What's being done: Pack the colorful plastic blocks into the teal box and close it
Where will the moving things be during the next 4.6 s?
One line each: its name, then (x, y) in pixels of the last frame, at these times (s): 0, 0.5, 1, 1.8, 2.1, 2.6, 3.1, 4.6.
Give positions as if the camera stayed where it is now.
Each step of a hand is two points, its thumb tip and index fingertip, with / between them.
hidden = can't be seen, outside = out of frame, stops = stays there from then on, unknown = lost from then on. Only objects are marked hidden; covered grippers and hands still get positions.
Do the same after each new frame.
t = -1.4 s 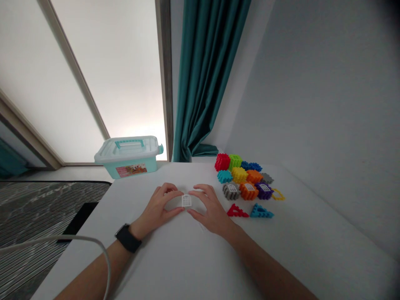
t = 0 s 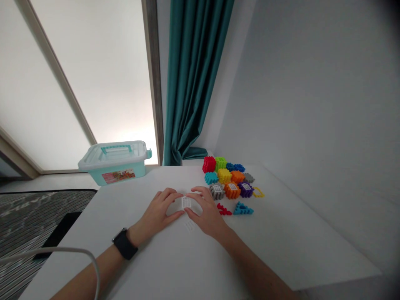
small white window piece: (186, 203) (233, 216) (262, 214) (263, 215) (263, 214) (260, 211) (256, 208) (256, 208)
left hand: (182, 211)/(183, 198) (216, 222)/(221, 220) (238, 233)/(240, 234) (234, 232)/(238, 230) (235, 231)/(238, 229) (225, 219)/(230, 218) (185, 213)/(188, 212) (167, 209)/(170, 205)
right hand: (187, 208)/(185, 197) (235, 222)/(231, 211) (263, 218)/(258, 209) (262, 213)/(254, 212) (262, 213)/(254, 211) (261, 211)/(254, 206) (213, 219)/(206, 216) (178, 212)/(177, 207)

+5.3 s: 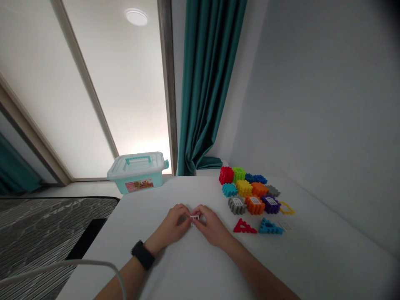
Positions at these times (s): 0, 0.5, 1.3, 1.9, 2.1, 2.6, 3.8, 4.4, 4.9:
left hand: (191, 218)/(191, 222) (190, 213)/(188, 220) (190, 221)/(189, 209) (190, 221)/(190, 208) (189, 220)/(190, 208) (186, 210)/(191, 217) (191, 224)/(190, 217) (189, 226)/(189, 217) (195, 229)/(195, 214)
right hand: (195, 220)/(193, 219) (195, 216)/(195, 221) (196, 220)/(193, 207) (197, 220)/(194, 208) (198, 220)/(194, 207) (201, 213)/(199, 216) (198, 221)/(193, 211) (197, 226)/(191, 214) (203, 225)/(198, 215)

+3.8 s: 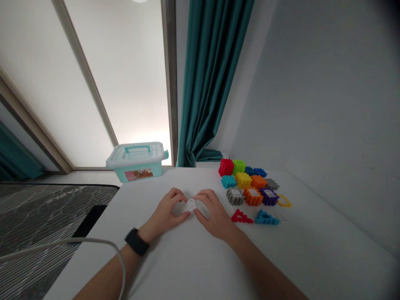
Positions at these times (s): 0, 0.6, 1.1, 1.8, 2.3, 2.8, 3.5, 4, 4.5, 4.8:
small white window piece: (191, 205) (192, 208) (198, 208) (242, 214) (294, 219) (287, 221) (287, 221) (285, 220) (283, 218) (282, 217)
left hand: (189, 212)/(188, 205) (187, 214)/(187, 206) (193, 216)/(193, 203) (227, 219)/(228, 210) (270, 231)/(272, 224) (271, 234)/(275, 228) (272, 235)/(276, 229) (263, 228)/(267, 224) (237, 217)/(241, 212) (205, 210)/(210, 205)
right hand: (196, 209)/(192, 200) (194, 214)/(190, 202) (201, 213)/(196, 203) (244, 219)/(238, 208) (295, 223)/(287, 213) (284, 221)/(277, 213) (284, 222)/(275, 213) (286, 220)/(279, 211) (264, 211)/(257, 207) (235, 204)/(228, 203)

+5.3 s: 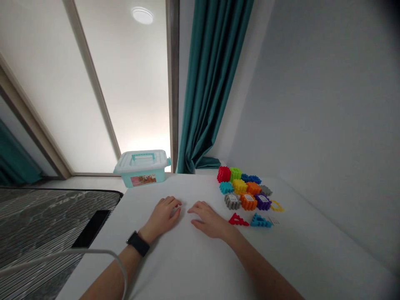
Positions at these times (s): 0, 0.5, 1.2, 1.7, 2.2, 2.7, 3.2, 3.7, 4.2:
white box lid with teal handle: (142, 161) (142, 161) (142, 161) (142, 161) (142, 161) (151, 165) (154, 165) (162, 157) (192, 164)
teal plastic box: (144, 176) (144, 176) (144, 176) (144, 176) (144, 176) (144, 176) (144, 176) (144, 176) (155, 173)
left hand: (178, 209)/(181, 208) (177, 211)/(179, 214) (164, 198)/(166, 200) (147, 192)/(149, 190) (142, 190)/(144, 185) (150, 194)/(152, 181) (151, 195)/(153, 181) (151, 194)/(152, 180) (150, 180)/(152, 174)
right hand: (193, 222)/(187, 215) (193, 222)/(186, 217) (185, 216)/(178, 210) (160, 171)/(156, 165) (162, 175)/(159, 172) (161, 162)/(161, 158) (162, 160)/(163, 163) (171, 151)/(171, 153) (200, 159)/(198, 156)

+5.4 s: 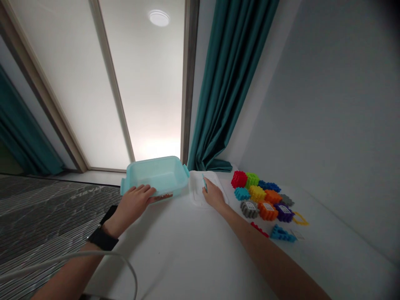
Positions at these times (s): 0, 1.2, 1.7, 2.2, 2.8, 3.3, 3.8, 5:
white box lid with teal handle: (205, 188) (178, 193) (166, 193) (173, 194) (173, 194) (170, 188) (163, 186) (159, 183)
teal plastic box: (156, 178) (155, 157) (156, 158) (178, 169) (200, 178) stops
left hand: (153, 198)/(152, 198) (149, 161)/(149, 159) (150, 163)/(150, 162) (170, 173)/(171, 172) (188, 185)/(193, 181) (175, 209)/(184, 203) (166, 194)/(168, 191) (180, 187)/(173, 192)
right hand: (204, 189)/(203, 177) (184, 209)/(180, 199) (177, 211)/(171, 202) (209, 199)/(204, 189) (217, 186)/(214, 187) (219, 182)/(217, 184) (223, 188)/(219, 188) (214, 200)/(221, 183)

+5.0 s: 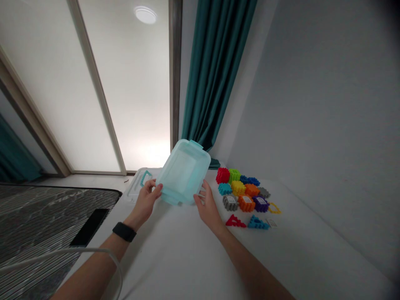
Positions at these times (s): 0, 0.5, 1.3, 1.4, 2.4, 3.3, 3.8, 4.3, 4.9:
stack of red blocks: (223, 173) (223, 173) (223, 173) (223, 173) (223, 169) (185, 189) (174, 193) stops
left hand: (163, 185)/(156, 190) (162, 191)/(161, 194) (164, 193)/(162, 196) (164, 193)/(162, 196) (165, 192)/(163, 194) (165, 193)/(164, 196) stops
right hand: (197, 196)/(204, 180) (201, 196)/(204, 179) (229, 180)/(223, 162) (228, 180)/(220, 163) (225, 178)/(222, 172) (186, 203)/(185, 190) (173, 203)/(178, 199) (177, 194)/(176, 187) (175, 198)/(176, 188)

